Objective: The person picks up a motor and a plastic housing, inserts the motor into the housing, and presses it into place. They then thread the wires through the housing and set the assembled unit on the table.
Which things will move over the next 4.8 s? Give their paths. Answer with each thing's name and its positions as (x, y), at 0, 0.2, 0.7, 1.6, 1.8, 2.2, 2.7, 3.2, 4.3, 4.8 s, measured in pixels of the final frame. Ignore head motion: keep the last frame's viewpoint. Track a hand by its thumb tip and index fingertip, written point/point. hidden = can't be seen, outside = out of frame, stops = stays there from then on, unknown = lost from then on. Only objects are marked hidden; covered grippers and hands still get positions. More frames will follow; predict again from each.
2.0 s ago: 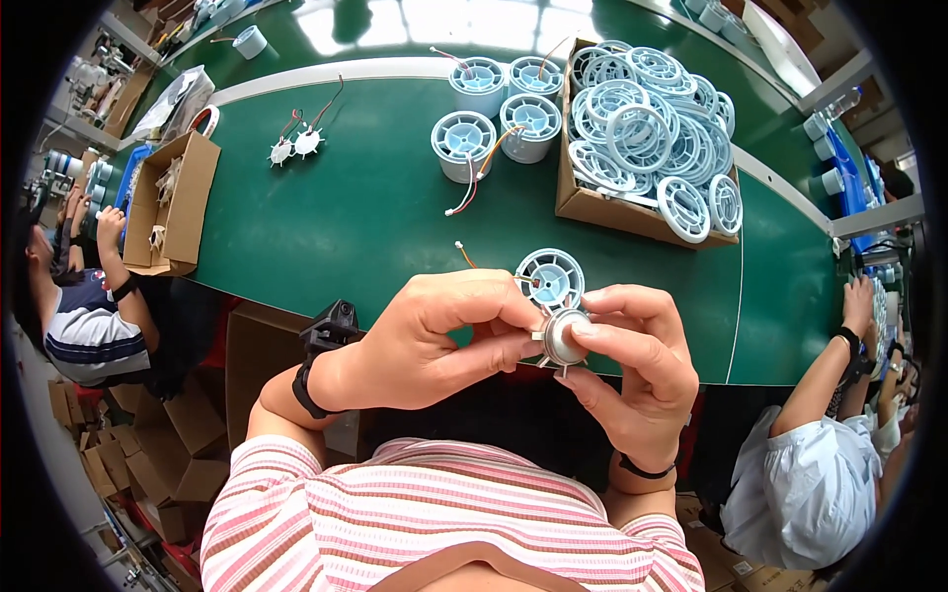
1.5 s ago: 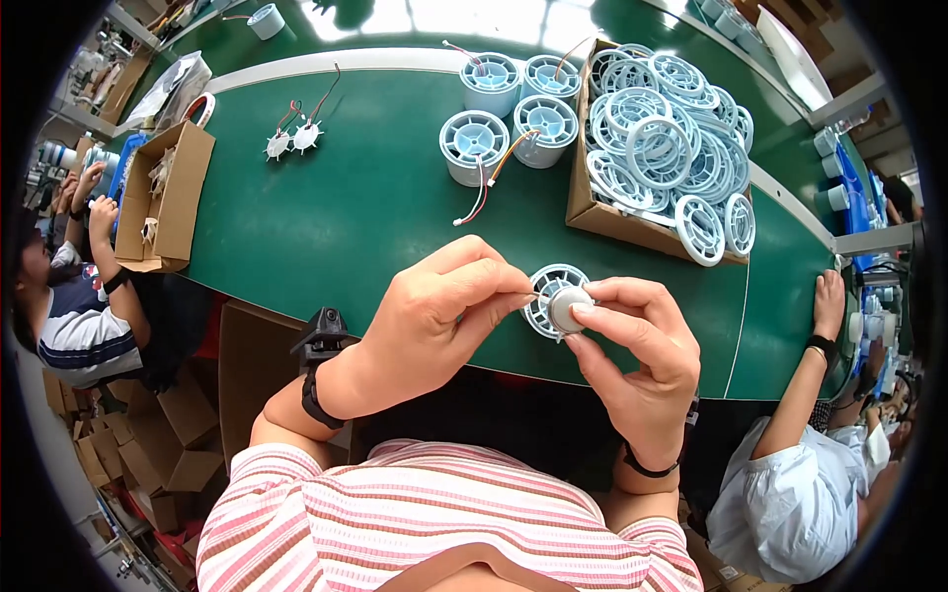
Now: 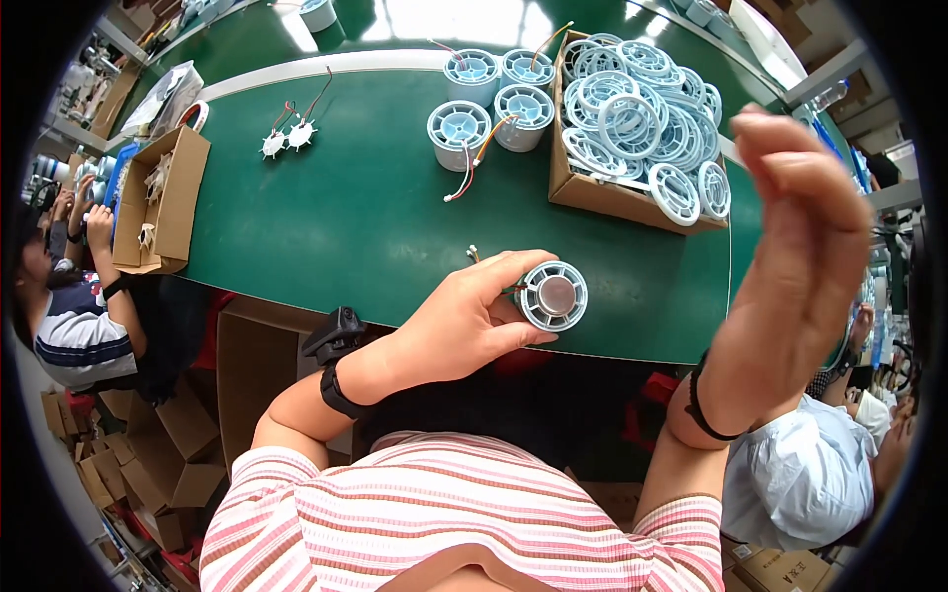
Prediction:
light blue plastic housing: (552, 296) (552, 296) (552, 296) (684, 263) (683, 262) (736, 263) hidden hidden hidden hidden
round metal motor with wires: (555, 296) (555, 301) (553, 313) (698, 259) (695, 261) hidden hidden hidden hidden hidden
light blue plastic housing: (317, 13) (317, 13) (317, 13) (317, 13) outside (395, 1) (547, 298) (537, 305) (535, 324) (550, 322)
round metal motor with wires: (273, 144) (273, 144) (273, 144) (273, 144) (273, 144) (273, 144) (273, 144) (273, 144) (278, 137) (504, 295)
left hand: (540, 328)/(557, 260) (549, 340)/(562, 277) (545, 326)/(558, 262) (400, 18)/outside (417, 16)/outside (400, 85)/(380, 35) (518, 339)/(537, 265) (491, 285)/(490, 283) (285, 126)/(279, 123) (453, 281)/(464, 257)
right hand: (778, 202)/(769, 156) (503, 273)/(466, 235) (621, 278)/(606, 215) (670, 282)/(705, 237) (669, 280)/(704, 240) (729, 283)/(722, 256) (613, 344)/(632, 287) (520, 330)/(516, 264) (522, 322)/(531, 292) (496, 376)/(560, 283)

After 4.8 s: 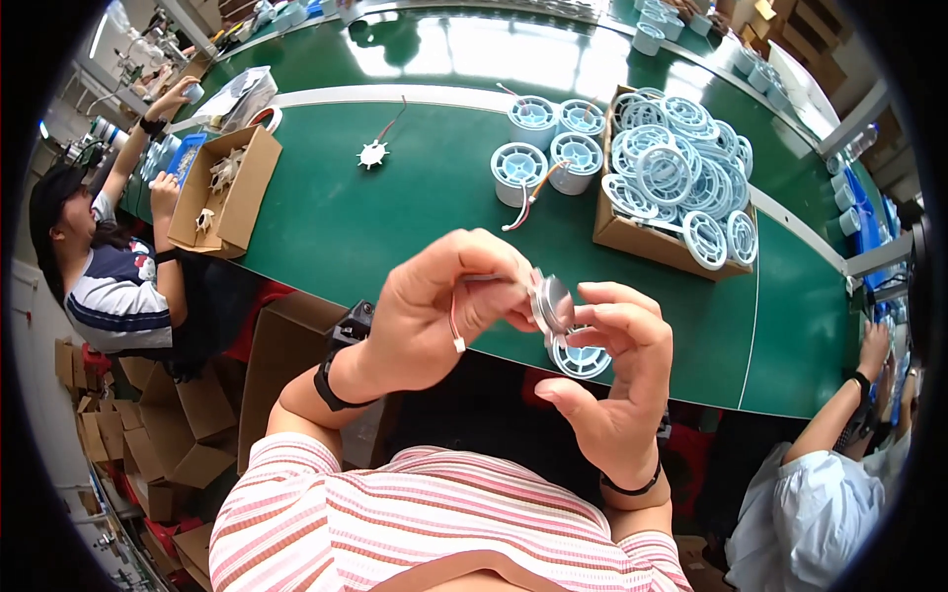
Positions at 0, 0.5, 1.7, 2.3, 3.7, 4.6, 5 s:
light blue plastic housing: (581, 351) (581, 351) (581, 351) (581, 351) (599, 380) (774, 337) (773, 322)
round metal motor with wires: (552, 305) (591, 360) (608, 345) (586, 346) (590, 393) (739, 343) (786, 321)
round metal motor with wires: (372, 154) (372, 154) (372, 154) (372, 154) (372, 154) (372, 154) (430, 150)
left hand: (508, 294)/(520, 276) (552, 358)/(579, 349) (557, 346)/(579, 332) (552, 338)/(564, 319) (586, 404)/(611, 365) (431, 224)/(422, 187) (439, 163)/(436, 141)
right hand: (533, 388)/(599, 308) (590, 383)/(608, 355) (601, 376)/(616, 342) (586, 377)/(590, 343) (566, 415)/(612, 315) (754, 336)/(791, 311) (736, 355)/(792, 348)

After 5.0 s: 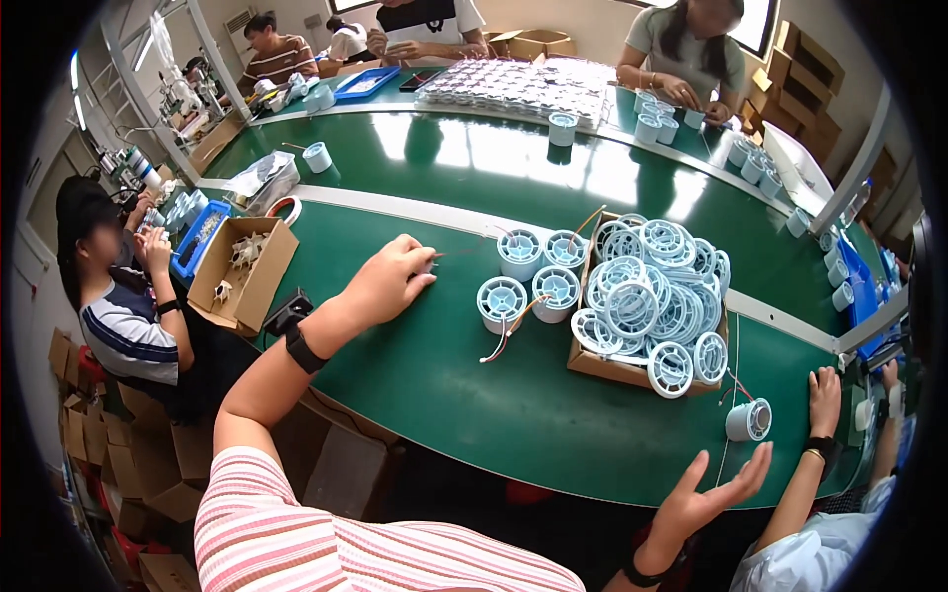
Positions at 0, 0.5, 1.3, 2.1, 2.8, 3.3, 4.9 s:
round metal motor with wires: (425, 268) (469, 270) stops
left hand: (434, 279)/(433, 257) (462, 134)/(438, 129) (523, 88)/(482, 74) (492, 80)/(485, 78) (499, 83)/(490, 83) (496, 83)/(493, 82) (454, 38)/(471, 52)
right hand: (707, 454)/(763, 443) (637, 474)/(665, 448) (626, 469)/(652, 445) (620, 471)/(630, 451) (618, 472)/(626, 456) (618, 475)/(626, 463) (633, 455)/(632, 443)

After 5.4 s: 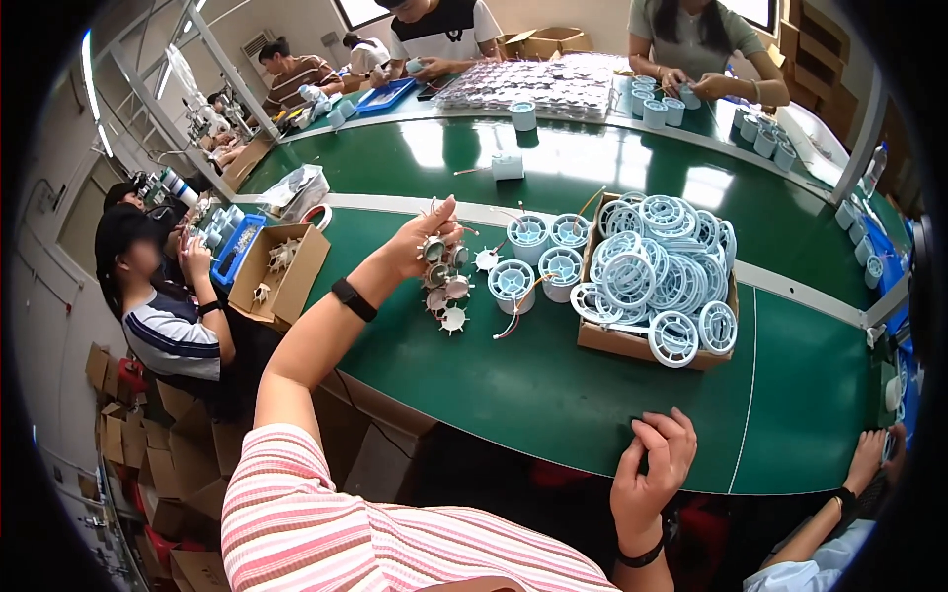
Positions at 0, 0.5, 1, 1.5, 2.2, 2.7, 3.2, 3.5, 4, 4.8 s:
light blue plastic housing: (508, 167) (508, 167) (524, 171) (549, 386) (557, 412) (573, 417) (572, 441) (571, 438) (570, 433) (568, 420)
round metal motor with wires: (453, 318) (454, 325) (454, 325) (454, 325) (454, 325) (454, 325) (454, 325) (454, 325) (461, 268) (522, 468)
left hand: (445, 195)/(440, 224) (513, 179)/(506, 153) (521, 203)/(530, 159) (520, 425)/(547, 398) (539, 426)/(547, 415) (525, 438)/(525, 431) (521, 424)/(521, 416) (446, 330)/(457, 317) (444, 281)/(449, 288) (498, 463)/(512, 472)
right hand: (643, 440)/(639, 426) (642, 439)/(635, 424) (646, 441)/(643, 426) (578, 452)/(609, 404) (549, 433)/(555, 377) (557, 439)/(556, 395) (548, 449)/(552, 438) (551, 438)/(553, 431) (543, 437)/(555, 410) (512, 499)/(526, 462)

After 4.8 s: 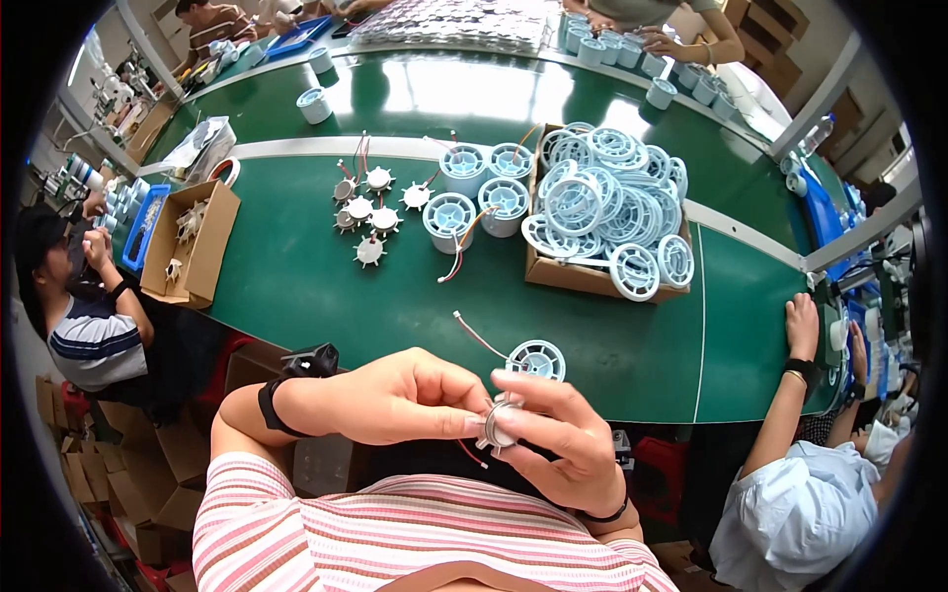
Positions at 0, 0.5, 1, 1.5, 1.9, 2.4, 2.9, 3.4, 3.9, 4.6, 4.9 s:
light blue plastic housing: (535, 366) (535, 366) (535, 366) (535, 366) (531, 366) (534, 370) (541, 380) (547, 388) (546, 387) (552, 391) (544, 385)
round metal motor with wires: (501, 423) (540, 389) (548, 372) (538, 370) (539, 374) (537, 373) (548, 381) stops
left hand: (471, 422)/(486, 428) (507, 386)/(523, 388) (492, 360)/(499, 349) (503, 391)/(525, 349) (522, 405)/(538, 341) (529, 402)/(546, 339) (541, 419)/(559, 364) (545, 420)/(562, 361) (542, 415)/(562, 357) (544, 418)/(566, 358) (522, 418)/(543, 358)
right hand: (491, 458)/(503, 416) (524, 433)/(551, 380) (549, 400)/(556, 369) (545, 397)/(545, 370) (547, 398)/(547, 371) (551, 395)/(547, 374) (523, 313)/(522, 271) (569, 370)/(564, 348) (556, 410)/(558, 386) stops

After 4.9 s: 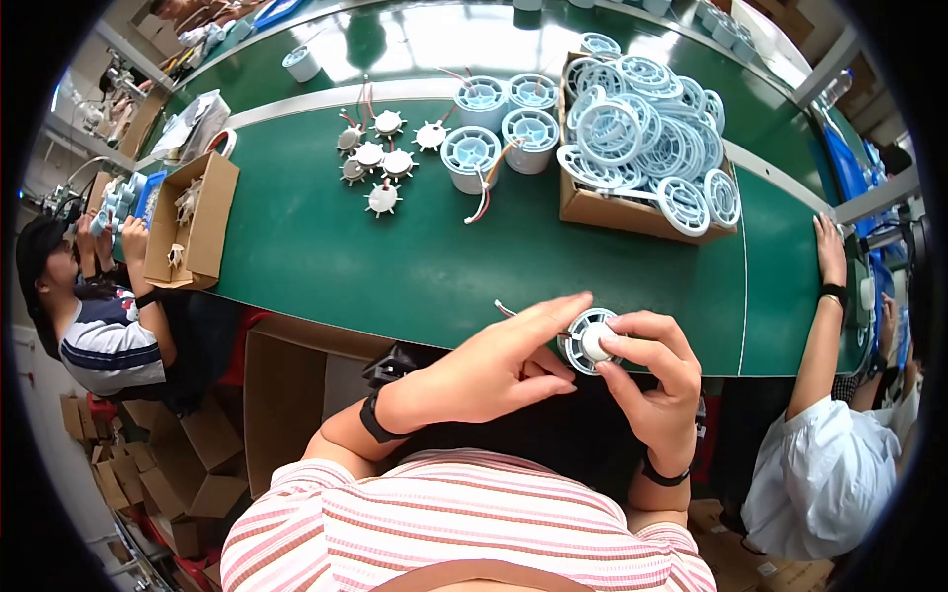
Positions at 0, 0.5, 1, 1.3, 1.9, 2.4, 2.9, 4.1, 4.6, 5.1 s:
light blue plastic housing: (591, 340) (591, 343) (591, 343) (585, 347) (590, 349) (591, 349) (595, 358) (604, 355) (647, 322) (797, 290)
round metal motor with wires: (598, 342) (596, 344) (593, 342) (592, 345) (596, 350) (596, 348) (595, 365) (605, 364) (653, 323) (809, 288)
left hand: (566, 378)/(586, 310) (539, 336)/(549, 330) (560, 374)/(581, 314) (576, 383)/(599, 311) (582, 383)/(604, 316) (582, 383)/(604, 315) (589, 385)/(612, 318) (599, 384)/(615, 311) (564, 366)/(570, 281) (541, 328)/(537, 306)
right hand: (601, 364)/(606, 341) (597, 369)/(603, 346) (599, 365)/(601, 343) (598, 371)/(598, 348) (600, 374)/(601, 352) (604, 374)/(601, 351) (589, 405)/(630, 338) (594, 385)/(654, 288) (636, 348)/(646, 300) unknown

